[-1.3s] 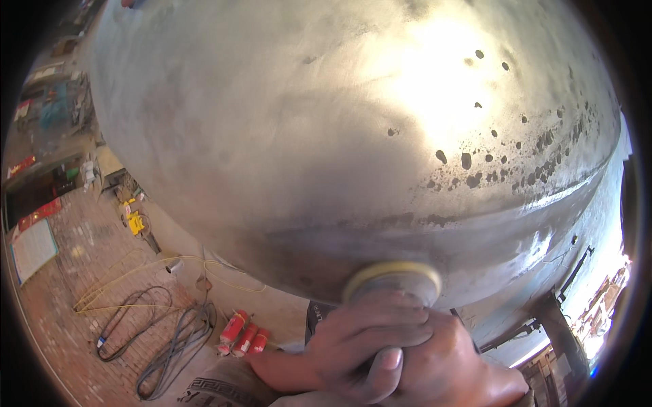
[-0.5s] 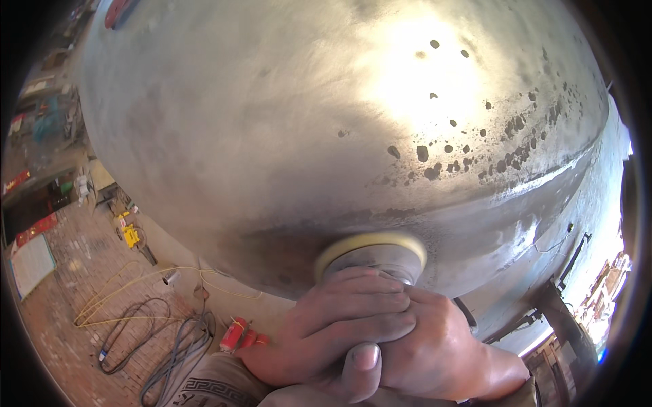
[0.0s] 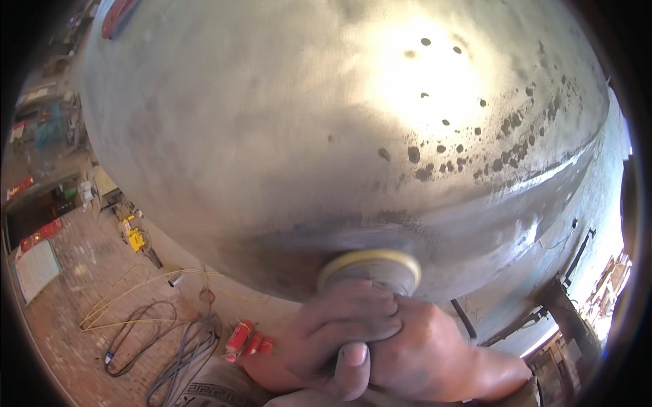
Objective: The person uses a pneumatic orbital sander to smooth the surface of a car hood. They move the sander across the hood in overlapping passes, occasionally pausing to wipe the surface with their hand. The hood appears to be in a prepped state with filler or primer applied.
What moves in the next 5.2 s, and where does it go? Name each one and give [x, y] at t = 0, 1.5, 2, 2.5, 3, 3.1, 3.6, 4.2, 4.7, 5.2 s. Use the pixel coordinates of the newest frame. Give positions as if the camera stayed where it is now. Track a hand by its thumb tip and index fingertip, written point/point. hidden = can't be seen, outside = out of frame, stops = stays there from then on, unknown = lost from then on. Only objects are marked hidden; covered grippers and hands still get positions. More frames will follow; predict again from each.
orbital sander with yellow pad: [369, 280] [383, 282] [388, 261] [418, 270] [400, 273] [408, 273] [407, 281] [399, 272] [392, 271] [397, 268]
left hand: [361, 349]/[382, 325] [379, 345]/[393, 313] [384, 346]/[399, 311] [409, 336]/[419, 306] [362, 353]/[375, 323] [364, 353]/[379, 322] [387, 348]/[400, 324] [385, 349]/[402, 319] [387, 346]/[398, 326] [392, 343]/[406, 323]
right hand: [355, 351]/[352, 340] [376, 345]/[369, 339] [378, 350]/[374, 346] [390, 341]/[395, 342] [365, 344]/[359, 342] [373, 336]/[368, 340] [374, 348]/[388, 356] [374, 347]/[388, 346] [366, 342]/[380, 345] [368, 343]/[380, 343]

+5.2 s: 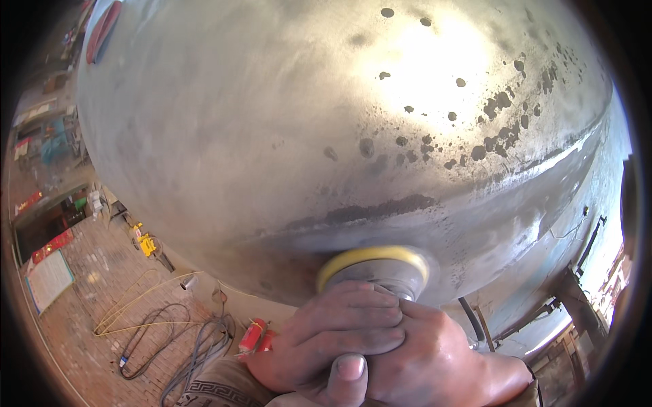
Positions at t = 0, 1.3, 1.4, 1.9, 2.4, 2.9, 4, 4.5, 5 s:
orbital sander with yellow pad: [374, 279] [371, 281] [371, 283] [375, 281] [370, 284] [363, 280] [358, 274] [355, 280] [361, 285]
left hand: [353, 364]/[382, 338] [352, 366]/[381, 334] [351, 365]/[382, 334] [349, 369]/[376, 339] [343, 372]/[373, 341] [329, 372]/[358, 344] [326, 362]/[360, 335] [337, 363]/[367, 340] [317, 375]/[355, 346]
right hand: [335, 357]/[357, 355] [335, 359]/[355, 358] [333, 363]/[354, 358] [339, 359]/[357, 352] [323, 362]/[353, 359] [309, 357]/[330, 349] [318, 362]/[341, 355] [314, 359]/[338, 353] [321, 364]/[344, 362]

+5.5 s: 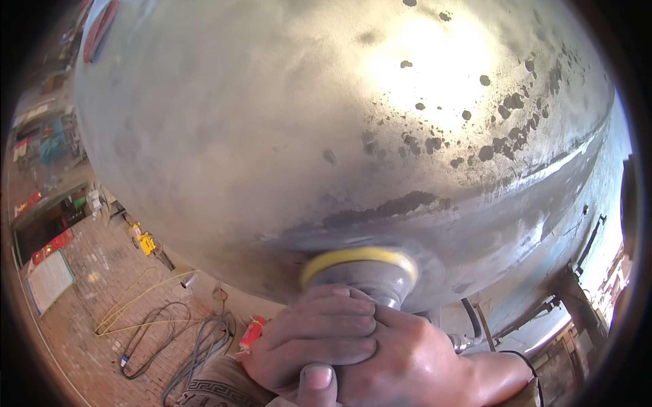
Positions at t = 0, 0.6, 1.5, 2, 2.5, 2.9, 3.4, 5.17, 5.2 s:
orbital sander with yellow pad: [360, 282] [351, 280] [346, 281] [342, 274] [335, 278] [325, 279] [320, 275] [349, 279] [347, 274]
left hand: [322, 374]/[357, 338] [315, 365]/[348, 331] [312, 366]/[344, 341] [304, 363]/[338, 336] [293, 362]/[335, 332] [246, 367]/[296, 341] [263, 365]/[307, 338] [323, 363]/[362, 335] [320, 363]/[359, 335]
right hand: [317, 363]/[348, 358] [304, 357]/[334, 353] [309, 356]/[334, 355] [294, 359]/[322, 350] [292, 350]/[320, 347] [270, 360]/[310, 361] [276, 351]/[301, 347] [320, 357]/[336, 357] [318, 358]/[335, 359]

